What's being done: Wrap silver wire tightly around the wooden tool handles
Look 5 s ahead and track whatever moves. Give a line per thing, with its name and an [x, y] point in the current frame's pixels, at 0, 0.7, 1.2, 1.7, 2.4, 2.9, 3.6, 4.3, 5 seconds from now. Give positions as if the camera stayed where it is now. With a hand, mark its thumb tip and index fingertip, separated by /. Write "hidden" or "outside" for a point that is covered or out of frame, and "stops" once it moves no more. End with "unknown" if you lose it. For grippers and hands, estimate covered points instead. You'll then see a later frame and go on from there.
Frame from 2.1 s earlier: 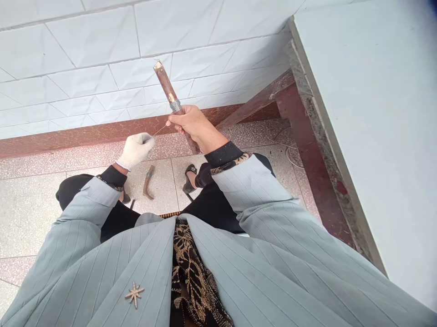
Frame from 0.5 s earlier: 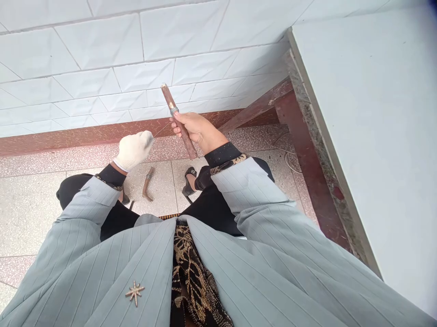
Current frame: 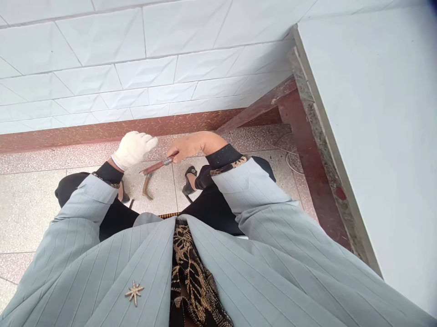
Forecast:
straight wooden handle with wire band: [172, 159] [170, 126] [175, 162] [169, 121] [169, 116] [166, 120] [165, 122] [168, 136] [160, 132]
thin silver wire: [157, 144] [158, 138] [162, 156] [159, 141] [160, 142] [158, 144] [158, 140] [157, 138] [154, 140]
left hand: [148, 146]/[156, 144] [156, 144]/[158, 146] [162, 160]/[163, 158] [156, 133]/[163, 137] [163, 143]/[163, 144] [161, 143]/[159, 144] [157, 146]/[157, 142] [155, 139]/[157, 137] [158, 136]/[154, 137]
right hand: [174, 162]/[175, 164] [170, 131]/[173, 134] [179, 168]/[175, 170] [163, 126]/[168, 128] [161, 129]/[163, 121] [160, 134]/[160, 126] [161, 138]/[161, 129] [157, 145]/[162, 138] [157, 140]/[158, 134]

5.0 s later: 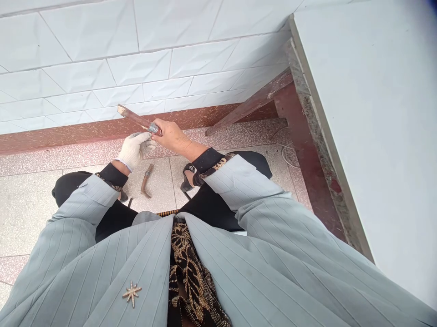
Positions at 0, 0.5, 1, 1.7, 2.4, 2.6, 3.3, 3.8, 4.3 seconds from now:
straight wooden handle with wire band: [156, 130] [159, 126] [164, 125] [164, 124] [168, 114] [165, 127] [165, 155] [162, 134] [165, 163]
thin silver wire: [150, 138] [150, 136] [153, 133] [152, 133] [149, 136] [152, 138] [151, 150] [157, 154] [142, 151]
left hand: [154, 134]/[150, 135] [151, 138]/[151, 136] [151, 136]/[153, 135] [151, 136]/[153, 135] [148, 141]/[150, 142] [150, 142]/[150, 143] [152, 153]/[153, 153] [157, 158]/[160, 160] [142, 152]/[145, 153]
right hand: [153, 138]/[154, 132] [152, 139]/[155, 132] [154, 135]/[156, 127] [154, 132]/[156, 127] [162, 115]/[166, 120] [163, 132]/[166, 133] [165, 160]/[173, 162] [164, 140]/[160, 139] [171, 165]/[164, 165]

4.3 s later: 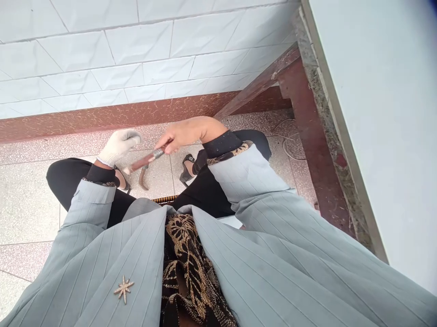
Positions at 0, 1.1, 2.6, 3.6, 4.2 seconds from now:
straight wooden handle with wire band: [162, 151] [154, 132] [160, 124] [165, 154] [165, 117]
thin silver wire: [138, 140] [139, 142] [149, 143] [143, 139] [152, 145]
left hand: [138, 140]/[141, 142] [143, 141]/[143, 142] [147, 147]/[149, 149] [143, 142]/[143, 144] [152, 151]/[152, 154]
right hand: [168, 153]/[161, 153] [159, 141]/[158, 144] [164, 131]/[163, 132] [170, 156]/[169, 157] [166, 123]/[168, 125]

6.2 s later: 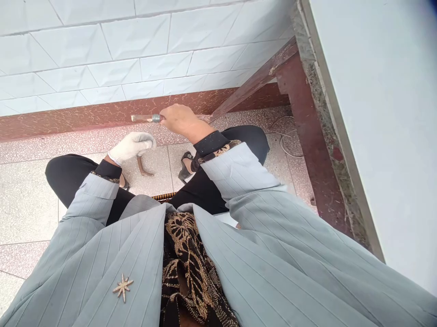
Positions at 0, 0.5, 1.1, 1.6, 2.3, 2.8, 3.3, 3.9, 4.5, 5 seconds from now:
straight wooden handle with wire band: [160, 118] [160, 118] [165, 154] [166, 99] [157, 109] [156, 122] [156, 111] [163, 96] [169, 104] [169, 144]
thin silver wire: [152, 142] [147, 139] [144, 137] [148, 140] [145, 130] [141, 130] [156, 135] [155, 134] [152, 135] [151, 135]
left hand: [153, 146]/[153, 148] [146, 143]/[147, 146] [145, 139]/[145, 143] [149, 142]/[149, 147] [141, 123]/[147, 125] [130, 120]/[131, 119] [155, 142]/[158, 131] [156, 139]/[156, 138] [153, 138]/[152, 139] [149, 137]/[150, 138]
right hand: [163, 124]/[163, 123] [160, 127]/[163, 130] [172, 156]/[172, 158] [168, 106]/[166, 109] [159, 117]/[151, 119] [159, 130]/[153, 131] [156, 120]/[157, 122] [158, 103]/[165, 108] [170, 110]/[169, 111] [173, 144]/[173, 144]

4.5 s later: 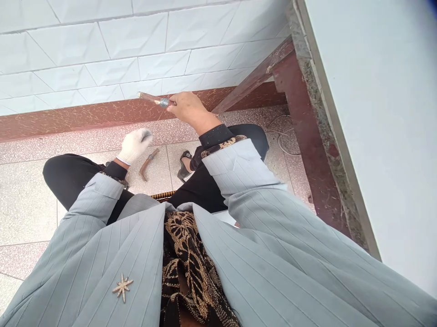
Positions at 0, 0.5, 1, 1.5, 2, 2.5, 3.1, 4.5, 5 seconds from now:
straight wooden handle with wire band: [167, 104] [167, 144] [159, 132] [150, 120] [150, 122] [148, 121] [144, 121] [158, 121] [160, 118]
thin silver wire: [151, 134] [149, 135] [150, 132] [147, 130] [147, 131] [145, 129] [142, 128] [136, 132] [148, 139]
left hand: [151, 137]/[150, 138] [148, 137]/[149, 138] [153, 130]/[150, 138] [150, 130]/[149, 131] [148, 138]/[153, 131] [149, 123]/[150, 129] [143, 119]/[146, 117] [135, 127]/[137, 130] [147, 142]/[149, 145]
right hand: [168, 109]/[167, 110] [171, 144]/[171, 143] unknown

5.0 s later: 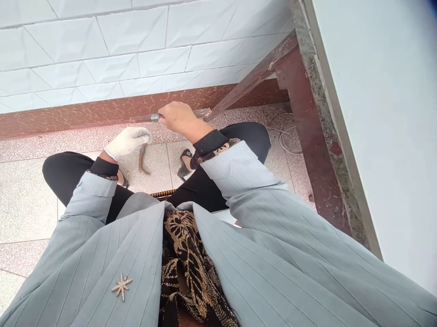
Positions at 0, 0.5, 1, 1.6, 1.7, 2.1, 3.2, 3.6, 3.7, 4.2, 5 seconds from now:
straight wooden handle with wire band: [160, 116] [160, 147] [160, 104] [163, 151] [159, 146] [154, 99] [151, 117] [161, 135] [163, 145] [151, 123] [158, 147]
left hand: [146, 140]/[149, 143] [138, 134]/[141, 136] [153, 147]/[154, 149] [143, 139]/[145, 141] [143, 136]/[145, 138] [150, 143]/[152, 146] [148, 138]/[148, 142] [148, 146]/[149, 149] [147, 145]/[148, 149] [147, 131]/[146, 136] [142, 136]/[143, 138]
right hand: [160, 120]/[161, 121] [165, 148]/[161, 152] [161, 109]/[158, 111] [168, 151]/[164, 154] [164, 148]/[160, 152] [155, 106]/[152, 110] [154, 123]/[151, 123] [166, 137]/[165, 137] [169, 146]/[169, 148] [153, 130]/[146, 125] [163, 150]/[158, 151]

